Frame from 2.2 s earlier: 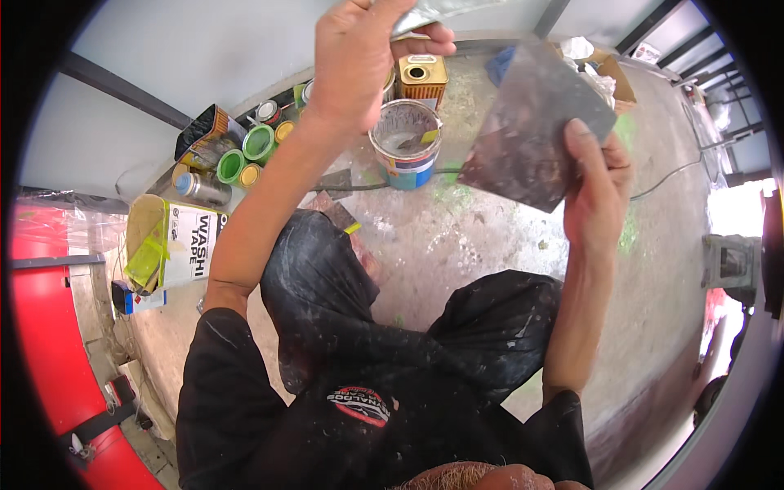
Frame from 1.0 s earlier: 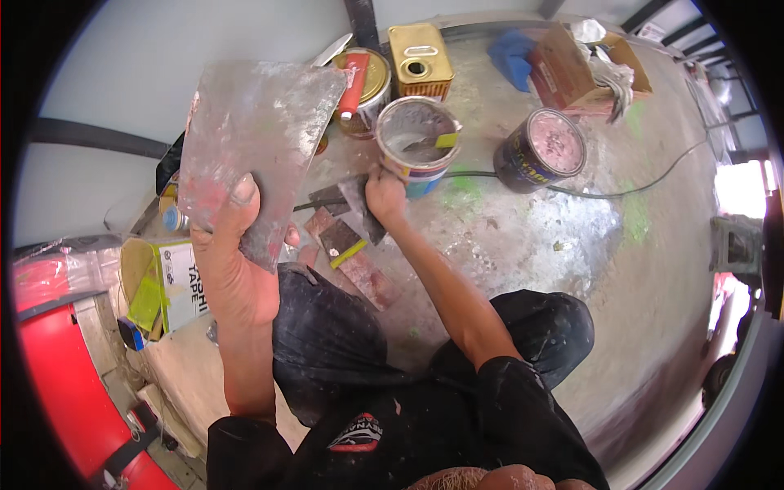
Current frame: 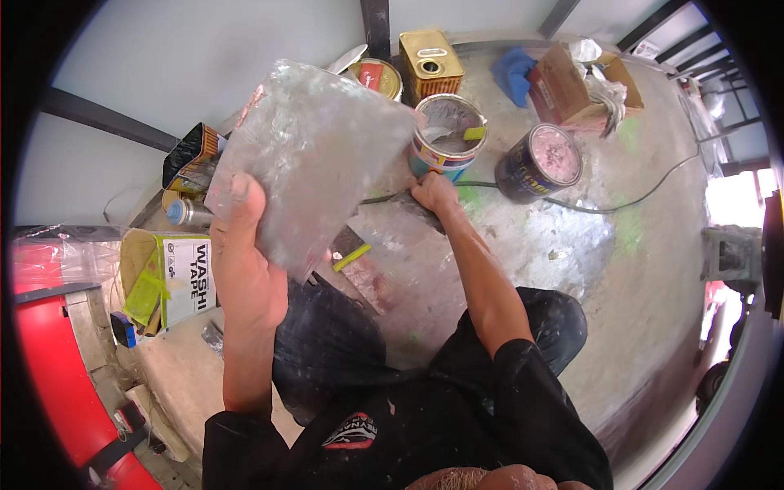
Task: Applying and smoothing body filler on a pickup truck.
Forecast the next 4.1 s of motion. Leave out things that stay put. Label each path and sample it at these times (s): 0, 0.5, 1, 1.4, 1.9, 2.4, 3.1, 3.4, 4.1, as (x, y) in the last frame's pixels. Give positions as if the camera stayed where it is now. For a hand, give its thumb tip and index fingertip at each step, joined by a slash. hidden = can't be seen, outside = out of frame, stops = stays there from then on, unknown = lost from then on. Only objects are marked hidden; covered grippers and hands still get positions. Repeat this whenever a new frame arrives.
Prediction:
light gray metal filler plate: (314, 162) (366, 130) (422, 185) (474, 234) (453, 246) (418, 213) (432, 212) (460, 202) (446, 189)
dark gray metal filler plate: (423, 211) (511, 113) (570, 192) (558, 192) (558, 199) (439, 276) (529, 200) (472, 259) (479, 248)
left hand: (257, 183)/(266, 151) (352, 148)/(332, 101) (414, 207)/(408, 157) (483, 272)/(498, 166) (403, 285)/(496, 149) (317, 186)/(469, 141) (398, 180)/(447, 146) (396, 158)/(498, 144) (364, 158)/(475, 142)
right hand: (410, 180)/(419, 184) (540, 71)/(458, 84) (618, 167)/(554, 146) (552, 187)/(539, 164) (516, 227)/(505, 211) (458, 276)/(456, 263) (512, 205)/(506, 201) (456, 272)/(456, 258) (466, 262)/(463, 248)

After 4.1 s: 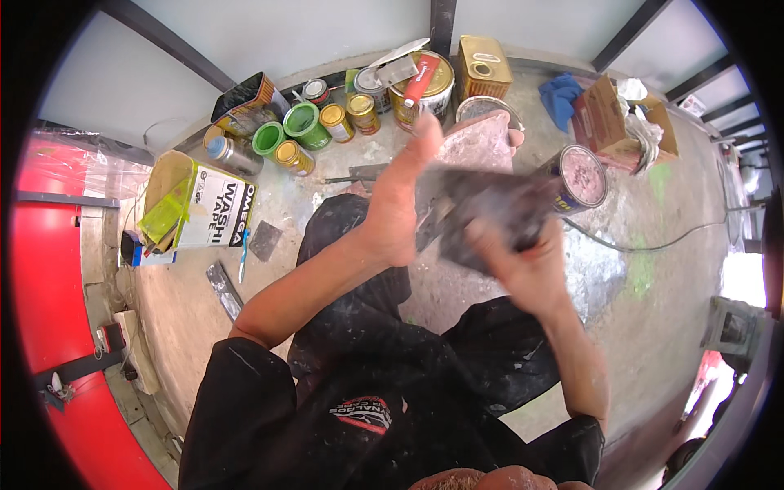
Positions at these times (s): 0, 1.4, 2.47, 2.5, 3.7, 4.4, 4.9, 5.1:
light gray metal filler plate: (472, 149) (499, 173) (473, 187) (472, 193) (414, 280) (522, 179) (606, 187) (598, 182)
dark gray metal filler plate: (492, 218) (580, 178) (558, 180) (555, 183) (517, 158) (418, 81) (440, 147) (426, 145)
left hand: (409, 98)/(505, 124) (493, 206)/(502, 175) (466, 183)/(488, 166) (474, 190)/(494, 170) (460, 163)/(452, 212) (399, 107)/(407, 96) (433, 141)/(438, 117) (421, 136)/(432, 119)
right hand: (478, 227)/(478, 217) (571, 176)/(568, 160) (554, 182)/(551, 158) (538, 191)/(539, 166) (628, 168)/(585, 157) (530, 201)/(523, 183) (631, 167)/(567, 139) (661, 176)/(584, 126)

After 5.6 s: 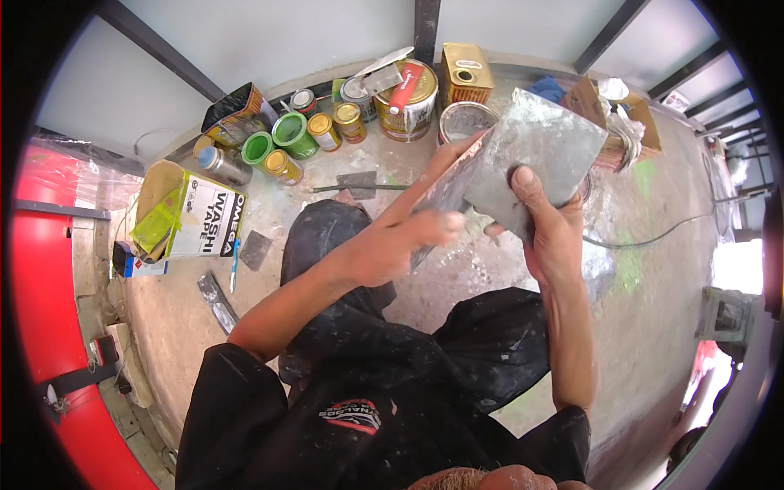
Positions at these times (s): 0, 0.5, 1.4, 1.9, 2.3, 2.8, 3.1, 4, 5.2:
light gray metal filler plate: (537, 159) (496, 201) (455, 226) (501, 179) (574, 165) (509, 193) (510, 242) (535, 179) (452, 148)
dark gray metal filler plate: (446, 196) (430, 201) (485, 172) (409, 175) (427, 156) (404, 302) (378, 270) (391, 326) (412, 289)
left hand: (464, 217)/(474, 140) (423, 257)/(472, 174) (363, 182)/(496, 154) (362, 107)/(460, 105) (371, 111)/(403, 109) (478, 213)/(438, 240) (423, 155)/(427, 204) (469, 281)/(443, 286) (419, 164)/(425, 196)
right hand: (521, 174)/(516, 158) (483, 219)/(482, 193) (449, 230)/(452, 213) (472, 199)/(461, 199) (574, 169)/(559, 151) (509, 195)/(497, 191) (511, 264)/(512, 256) (582, 160)/(558, 180) (515, 197)/(502, 190)

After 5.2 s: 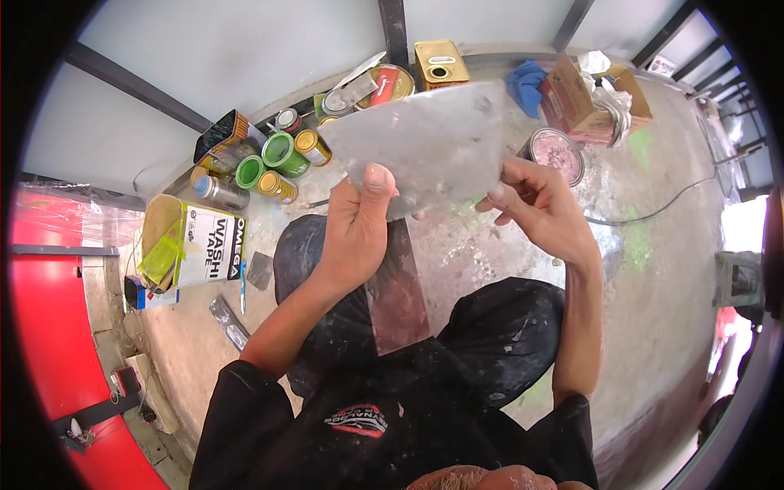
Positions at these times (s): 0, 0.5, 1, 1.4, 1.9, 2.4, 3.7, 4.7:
light gray metal filler plate: (419, 147) (386, 130) (422, 199) (434, 208) (418, 210) hidden (477, 130) (466, 147)
dark gray metal filler plate: (397, 292) (425, 257) (439, 222) (494, 190) (517, 160) (465, 209) (539, 133) (533, 148)
left hand: (386, 168)/(401, 197) (370, 142)/(374, 130) (427, 192)/(447, 174) (410, 183)/(446, 153) (407, 185)/(437, 161) (443, 211)/(452, 189) (287, 179)/(341, 132) outside/(487, 471)
right hand: (495, 186)/(484, 181) (459, 254)/(460, 243) (448, 199)/(441, 171) (501, 156)/(481, 134) (544, 146)/(491, 131) (451, 218)/(440, 207) (532, 141)/(516, 159) (534, 143)/(520, 151)

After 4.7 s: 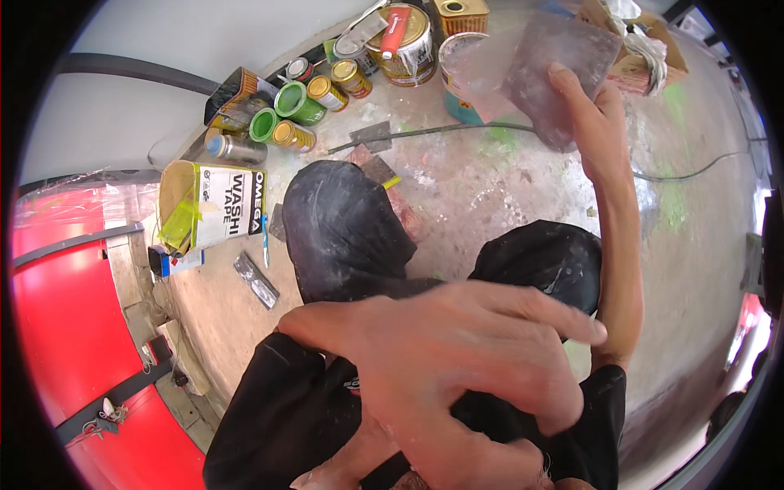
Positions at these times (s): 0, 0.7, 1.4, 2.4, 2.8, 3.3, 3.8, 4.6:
light gray metal filler plate: (480, 76) (393, 68) (298, 135) (309, 114) (314, 122) (502, 80) (489, 194) (470, 201)
dark gray metal filler plate: (557, 76) (521, 55) (414, 63) (385, 59) (386, 57) (307, 48) (334, 49) (334, 69)
left hand: (402, 488)/(490, 459) (293, 184)/(349, 157) (373, 82)/(371, 83) (287, 219)/(271, 157) (358, 44)/(360, 31) (246, 15)/(269, 11) (304, 22)/(333, 25) (324, 38)/(343, 49)
right hand: (557, 70)/(543, 80) (526, 52)/(513, 58) (414, 70)/(424, 80) (380, 51)/(381, 63) (378, 56)/(391, 74) (551, 99)/(563, 63) (519, 182)/(530, 167) (499, 72)/(504, 60)

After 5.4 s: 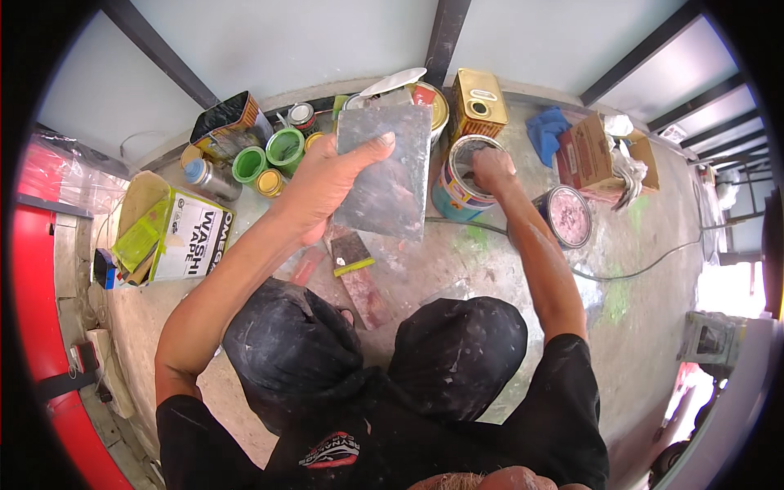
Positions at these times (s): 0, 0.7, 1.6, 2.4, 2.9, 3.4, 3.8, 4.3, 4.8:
dark gray metal filler plate: (382, 171) (406, 194) (454, 163) (430, 166) (427, 175) (374, 130) (338, 148) (270, 161) (318, 141)
putty knife with yellow-green grip: (475, 175) (487, 181) (522, 186) (504, 194) (502, 170) (535, 171) (485, 187) stops
red hardener tube: (423, 96) (423, 96) (423, 96) (423, 96) (423, 96) (423, 96) (423, 96) (423, 96) (416, 113)
left hand: (394, 138)/(394, 149) (413, 152)/(416, 173) (434, 118)/(457, 136) (410, 114)/(437, 133) (418, 129)/(437, 146) (338, 86)/(374, 97) (289, 86)/(348, 92) (219, 112)/(262, 113) (266, 90)/(300, 96)
right hand: (481, 173)/(480, 169) (503, 180)/(506, 178) (552, 215)/(554, 216) (532, 223)/(532, 191) (538, 218)/(540, 182) (550, 203)/(553, 184) (474, 188)/(476, 166) (343, 265)/(339, 252) (414, 123)/(399, 142)

